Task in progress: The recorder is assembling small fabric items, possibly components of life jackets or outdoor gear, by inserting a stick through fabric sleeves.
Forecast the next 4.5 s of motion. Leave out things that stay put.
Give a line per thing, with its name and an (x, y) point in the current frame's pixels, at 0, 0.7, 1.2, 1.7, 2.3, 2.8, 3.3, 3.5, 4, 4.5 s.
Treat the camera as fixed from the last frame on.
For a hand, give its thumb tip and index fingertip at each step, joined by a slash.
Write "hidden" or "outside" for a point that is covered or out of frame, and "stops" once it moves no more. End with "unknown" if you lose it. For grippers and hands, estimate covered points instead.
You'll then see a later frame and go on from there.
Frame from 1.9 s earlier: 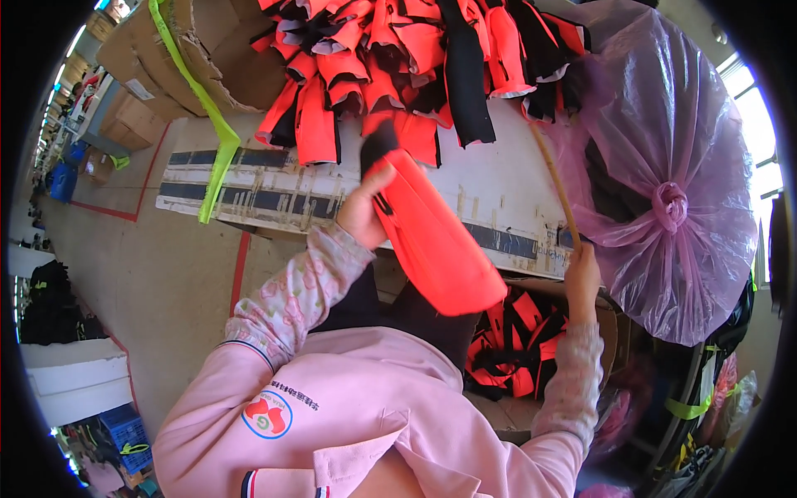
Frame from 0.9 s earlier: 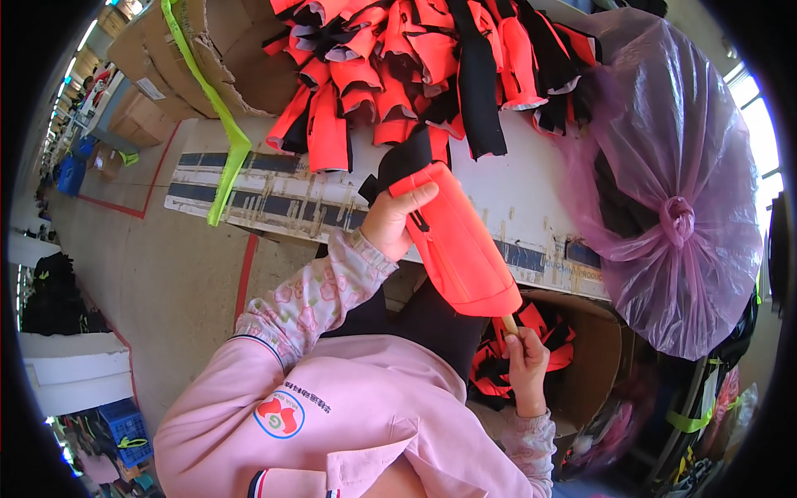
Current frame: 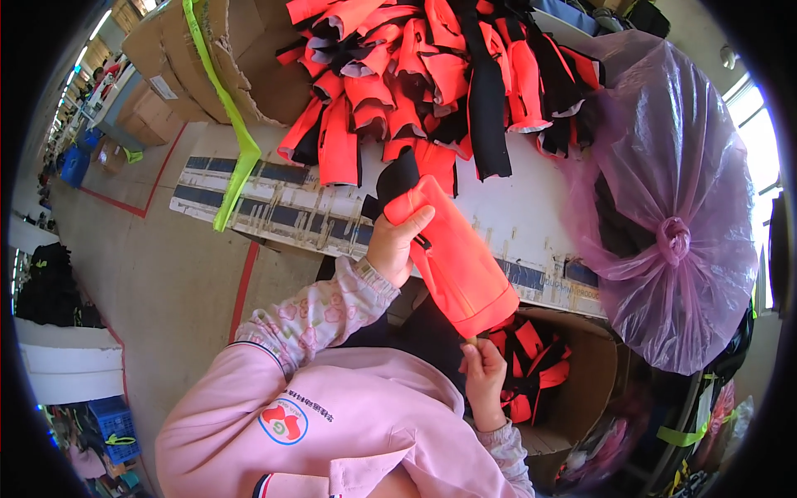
wooden stick: (472, 340) (485, 343) (611, 361) (569, 275) (557, 232) stops
orange and black fabric pouch: (453, 259) (447, 271) (504, 258) hidden hidden hidden hidden hidden hidden hidden
orange and black fabric pouch: (488, 118) (488, 118) (488, 118) (488, 118) (502, 237) (473, 253) stops
left hand: (430, 210)/(431, 197) (448, 230)/(448, 220) (498, 232)/(503, 223) (492, 212)/(482, 212) (480, 268)/(484, 259) (442, 298)/(443, 283) (442, 285)/(453, 292) (445, 290)/(452, 289) (443, 294)/(456, 291) (455, 295)/(463, 290)
right hand: (469, 347)/(467, 348) (486, 342)/(489, 348) (615, 406)/(599, 415) (584, 337)/(581, 335) (501, 295)/(515, 251) (476, 308)/(478, 273) (468, 308)/(473, 271) (471, 305)/(475, 271) (469, 308)/(473, 272) (478, 284)/(495, 253)

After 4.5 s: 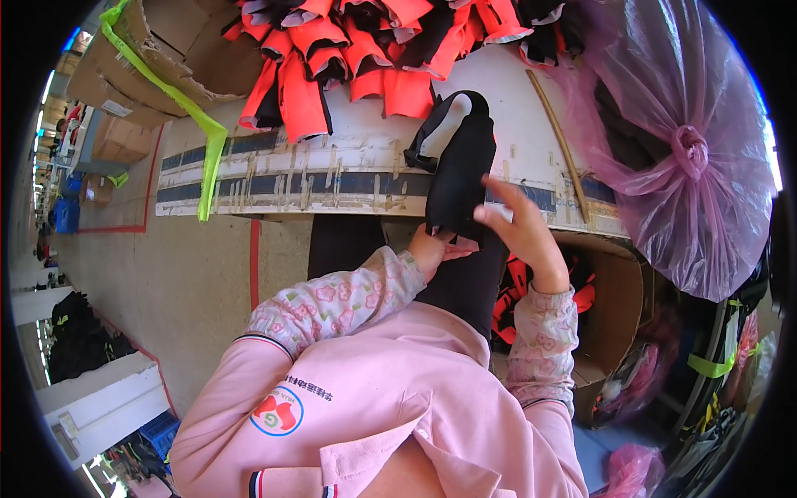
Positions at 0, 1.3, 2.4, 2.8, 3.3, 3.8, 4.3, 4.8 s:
wooden stick: (559, 143) (551, 131) (488, 263) (472, 256) (490, 289) (477, 247) (555, 267) (549, 122)
orange and black fabric pouch: (461, 177) (471, 181) (474, 189) (468, 181) (474, 183) (485, 179) (445, 121) (481, 165)
left hand: (457, 228)/(465, 222) (467, 229)/(481, 229) (476, 254)/(485, 254) (478, 250)/(487, 246) (477, 238)/(487, 247) (476, 235)/(486, 242) (453, 186)/(469, 193) (472, 219)/(481, 230)
right hand: (477, 213)/(491, 175) (576, 195)/(577, 190) (492, 279)/(487, 294) (484, 262)/(474, 276) (493, 330)/(480, 342) (475, 253)/(465, 263) (555, 302)/(551, 301) (610, 131)/(612, 125)

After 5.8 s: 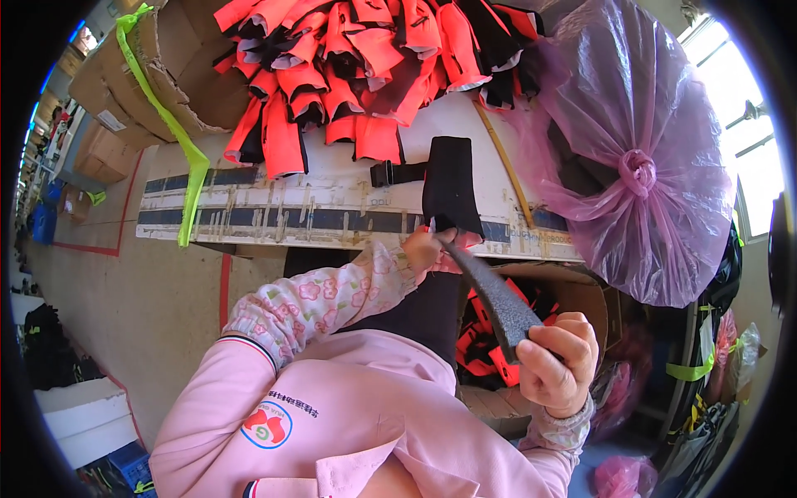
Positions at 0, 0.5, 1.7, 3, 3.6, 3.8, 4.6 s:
orange and black fabric pouch: (451, 189) (457, 192) (446, 211) (429, 203) (429, 200) (426, 197) (419, 210)
gray foam pad: (493, 294) (463, 257) hidden hidden hidden hidden hidden
left hand: (457, 229)/(473, 239) (462, 235)/(474, 237) (432, 279)/(443, 275) (424, 261)/(433, 262) (404, 244)/(416, 254) (411, 239)/(420, 256) (410, 262)/(410, 277)
right hand: (523, 346)/(524, 340) (467, 298)/(457, 273) (436, 279)/(435, 265) (433, 266)/(430, 237) (417, 275)/(414, 254) (414, 275)/(412, 259) (433, 145)/(440, 138)

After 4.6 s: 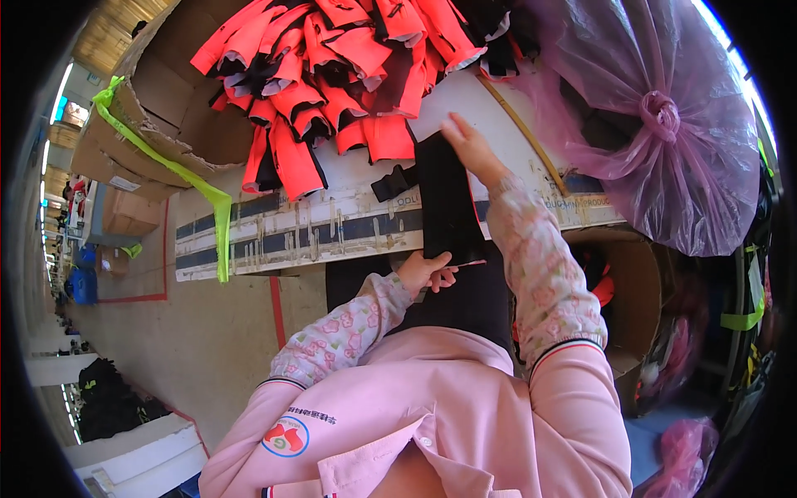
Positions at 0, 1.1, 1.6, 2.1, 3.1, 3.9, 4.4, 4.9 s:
orange and black fabric pouch: (448, 199) (608, 343) hidden hidden hidden hidden hidden hidden
orange and black fabric pouch: (389, 137) (389, 135) (492, 191) (453, 214) (432, 209) (429, 210) (434, 207) (442, 208)
left hand: (450, 254)/(453, 269) (385, 140)/(379, 152) (474, 236)/(484, 245) (455, 283)/(465, 252) (431, 249)/(445, 254) (435, 251)/(446, 249) (442, 245)/(452, 241) (448, 254)/(459, 251)
right hand: (448, 130)/(454, 120) (630, 365)/(634, 356) (493, 257)/(489, 223) (477, 260)/(483, 220) (467, 265)/(452, 220) (462, 260)/(450, 212) (427, 203)/(446, 160) (420, 206)/(435, 165)

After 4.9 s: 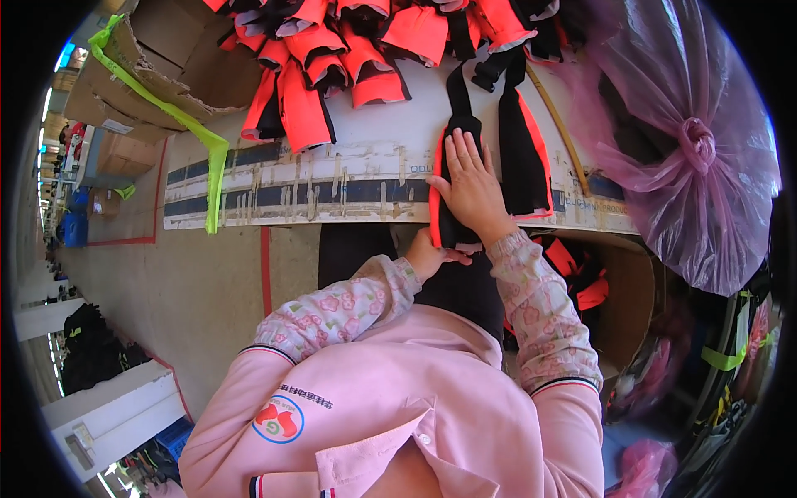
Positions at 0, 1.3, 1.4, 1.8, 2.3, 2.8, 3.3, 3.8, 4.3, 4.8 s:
wooden stick: (559, 129) (570, 129) (569, 156) (512, 292) (477, 252) (468, 254) (463, 251) (477, 273) (474, 251) (479, 252)
left hand: (454, 232)/(466, 230) (458, 222)/(472, 227) (460, 222)/(473, 227) (459, 225)/(473, 228) (462, 235)/(470, 239) (466, 243)/(471, 239) (472, 247)/(474, 241) (463, 233)/(473, 239) (467, 238)/(474, 241) (459, 234)/(462, 247)
right hand: (433, 178)/(455, 137) (583, 192)/(582, 191) (579, 241)/(577, 235) (540, 355)/(529, 356) (486, 271)/(481, 284) (476, 267)/(471, 282) (469, 262)/(467, 277) (491, 305)/(481, 320) (478, 253)/(468, 266) (480, 259)/(470, 272)

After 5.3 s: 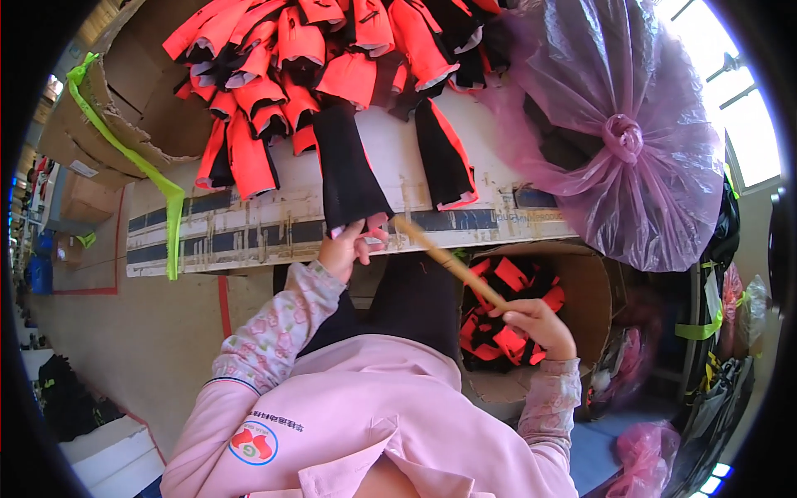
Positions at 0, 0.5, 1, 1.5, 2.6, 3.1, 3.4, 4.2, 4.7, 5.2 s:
wooden stick: (455, 268) (497, 157) stops
orange and black fabric pouch: (349, 172) (365, 183) (360, 186) (365, 178) (388, 199) (380, 209) (383, 208) (381, 200) (369, 201) (367, 204)
gray foam pad: hidden hidden (569, 141) (443, 258) hidden hidden hidden hidden hidden hidden
left hand: (363, 221)/(379, 228) (378, 230)/(391, 235) (376, 235)/(388, 239) (383, 224)/(395, 233) (409, 257)/(417, 259) (393, 265)/(396, 256) (400, 271)/(405, 260) (381, 259)/(387, 261) (379, 247)/(387, 257) (358, 258)/(373, 263)
right hand: (506, 311)/(496, 314) (546, 154)/(546, 150) (578, 166)/(577, 159) (502, 288)/(498, 261) (411, 273)/(411, 258) (388, 277)/(391, 280) (380, 264)/(380, 263) (366, 268)/(373, 273) (399, 240)/(384, 214) (384, 269)/(372, 246)

